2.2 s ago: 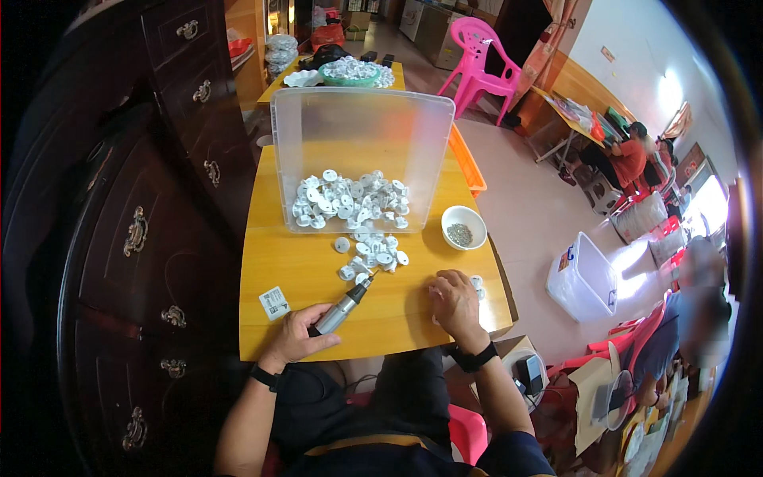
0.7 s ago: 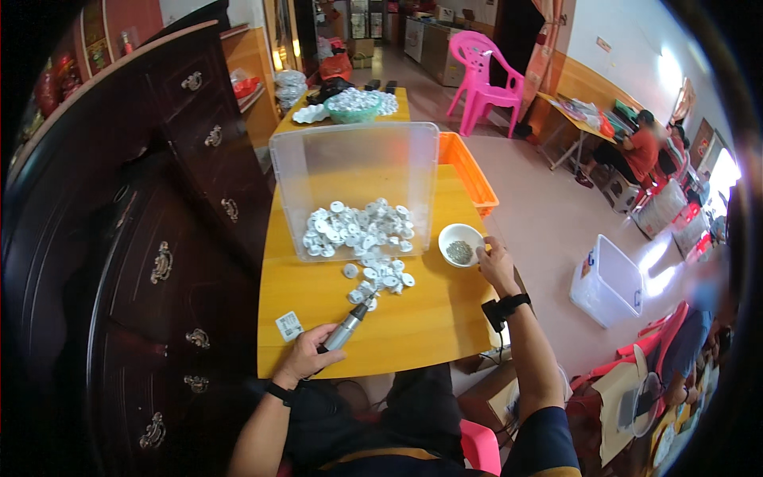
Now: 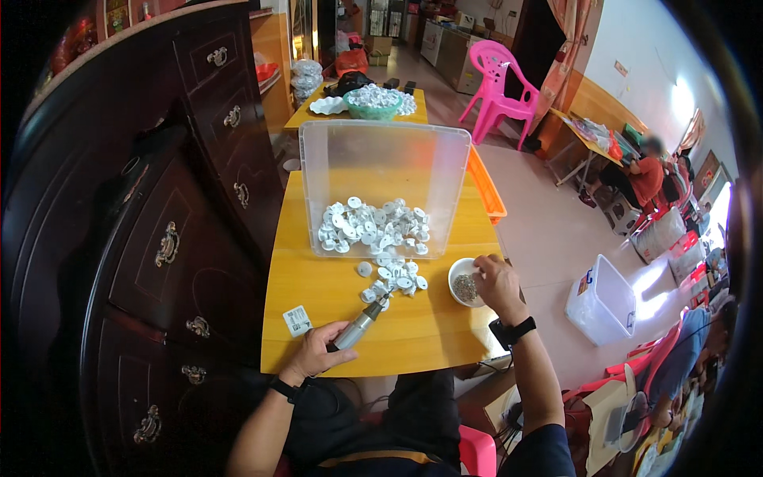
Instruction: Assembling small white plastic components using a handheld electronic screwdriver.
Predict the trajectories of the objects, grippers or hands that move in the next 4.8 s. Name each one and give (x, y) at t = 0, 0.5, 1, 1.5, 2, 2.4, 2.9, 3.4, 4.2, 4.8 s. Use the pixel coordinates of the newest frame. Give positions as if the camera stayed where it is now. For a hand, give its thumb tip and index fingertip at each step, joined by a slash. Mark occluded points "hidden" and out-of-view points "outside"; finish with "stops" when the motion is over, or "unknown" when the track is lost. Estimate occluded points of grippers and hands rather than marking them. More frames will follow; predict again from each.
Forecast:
round white plastic component: hidden hidden hidden hidden hidden hidden hidden hidden (396, 288) (412, 297)
small metal screw: hidden hidden (454, 281) (408, 290) (401, 294) (399, 296) (395, 293) hidden hidden hidden
right hand: (479, 274)/(481, 265) (466, 281)/(471, 280) (455, 281)/(456, 279) (412, 285)/(411, 284) (406, 290)/(405, 290) (406, 288)/(406, 285) (401, 290)/(398, 283) (386, 307)/(390, 294) (381, 302)/(376, 287) (409, 297)/(410, 288)

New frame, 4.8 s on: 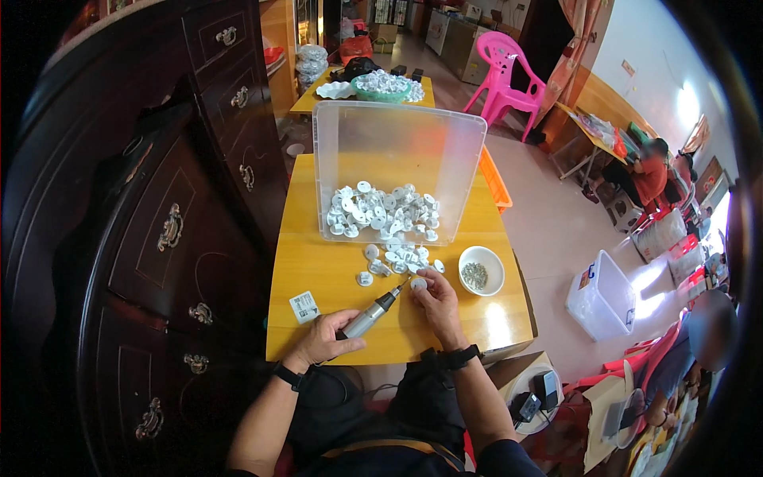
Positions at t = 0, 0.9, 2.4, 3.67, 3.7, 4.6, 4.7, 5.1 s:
silver electric screwdriver: (366, 318) (370, 319) (370, 314) (364, 312) (363, 312) (365, 311) (369, 314) (367, 301)
round white plastic component: (418, 284) (418, 286) (426, 287) (440, 289) stops
left hand: (365, 344)/(365, 317) (366, 346)/(366, 319) (367, 339)/(366, 321) (367, 337)/(365, 311) (367, 337)/(364, 312) (372, 338)/(363, 308) (373, 337)/(365, 308) (372, 328)/(365, 300)
right hand: (416, 285)/(416, 275) (415, 286)/(414, 279) (421, 291)/(421, 282) (452, 333)/(454, 317) (450, 334)/(453, 318) (449, 313)/(451, 302) (450, 311)/(451, 300) (448, 307)/(449, 297)

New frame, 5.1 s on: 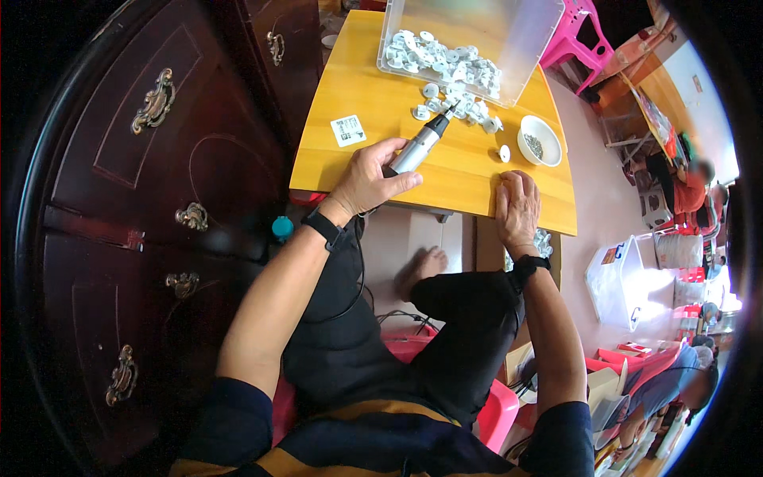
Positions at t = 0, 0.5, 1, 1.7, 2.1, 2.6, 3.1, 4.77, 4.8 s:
silver electric screwdriver: (417, 147) (410, 145) (400, 202) (352, 268) (373, 238) (365, 234) (386, 250) (428, 253) (438, 249)
left hand: (418, 180)/(412, 149) (412, 171)/(407, 147) (392, 236)/(395, 197) (358, 285)/(350, 272) (368, 258)/(368, 233) (354, 248)/(358, 234) (379, 264)/(375, 254) (409, 269)/(410, 252) (413, 269)/(414, 252)
right hand: (503, 188)/(505, 178) (496, 183)/(499, 172) (528, 219)/(531, 206) (502, 313)/(510, 293) (500, 278)/(499, 263) (459, 240)/(460, 228) (445, 244)/(447, 235) (416, 250)/(414, 243) (420, 247)/(420, 241)

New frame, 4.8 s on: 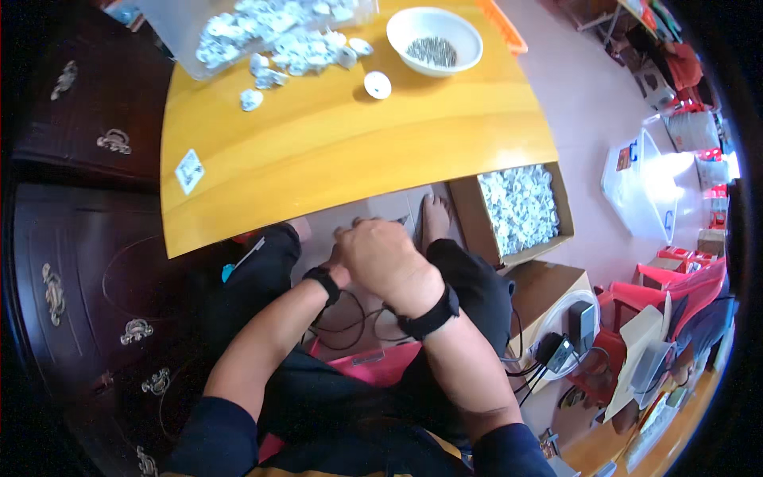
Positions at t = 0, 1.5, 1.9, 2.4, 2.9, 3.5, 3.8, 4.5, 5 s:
silver electric screwdriver: (401, 222) (286, 184) (346, 197) (349, 205) (337, 204) (332, 203) (325, 191) (332, 195) (332, 197)
round white plastic component: (377, 85) (377, 85) (377, 85) (377, 85) (377, 85) (377, 85) (377, 85) (399, 102) (385, 108)
small metal screw: hidden (396, 99) (412, 99) (413, 110) (398, 111) (390, 112) (360, 92) (366, 104) (379, 118)
left hand: (377, 257)/(373, 235) (293, 251)/(304, 204) (351, 250)/(346, 194) (351, 256)/(347, 203) (339, 251)/(338, 200) (328, 247)/(342, 207) (321, 238)/(326, 201) (335, 237)/(330, 205) (339, 238)/(334, 200)
right hand: (347, 254)/(347, 243) (409, 95)/(402, 94) (424, 96)/(418, 85) (422, 95)/(416, 86) (410, 102)/(403, 92) (400, 98)/(395, 86) (409, 98)/(412, 82) (400, 111)/(406, 89) (386, 118)/(386, 98)

